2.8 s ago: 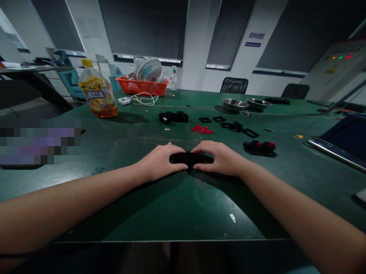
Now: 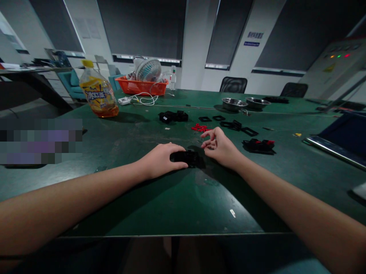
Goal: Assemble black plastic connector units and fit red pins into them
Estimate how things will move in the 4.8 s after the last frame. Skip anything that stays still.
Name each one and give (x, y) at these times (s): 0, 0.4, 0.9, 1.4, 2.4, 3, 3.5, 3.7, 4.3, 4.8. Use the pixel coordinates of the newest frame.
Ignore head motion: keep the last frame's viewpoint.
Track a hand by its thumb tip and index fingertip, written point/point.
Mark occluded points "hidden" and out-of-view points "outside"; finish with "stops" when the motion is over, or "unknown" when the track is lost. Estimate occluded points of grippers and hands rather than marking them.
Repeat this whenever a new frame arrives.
right hand: (204, 150)/(211, 140) (200, 150)/(203, 142) (195, 166)/(189, 153) stops

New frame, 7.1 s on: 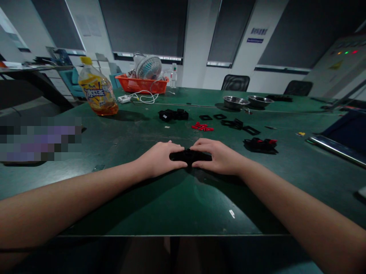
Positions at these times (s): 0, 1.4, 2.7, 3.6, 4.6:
right hand: (193, 165)/(186, 155) (192, 165)/(186, 156) (191, 165)/(188, 159) (203, 142)/(205, 146) (215, 131)/(209, 127)

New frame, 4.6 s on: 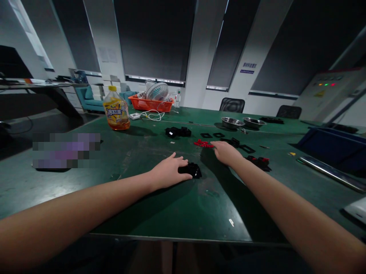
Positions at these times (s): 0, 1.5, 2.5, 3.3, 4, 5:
right hand: (215, 149)/(209, 144) (196, 162)/(193, 158) (195, 165)/(190, 161) stops

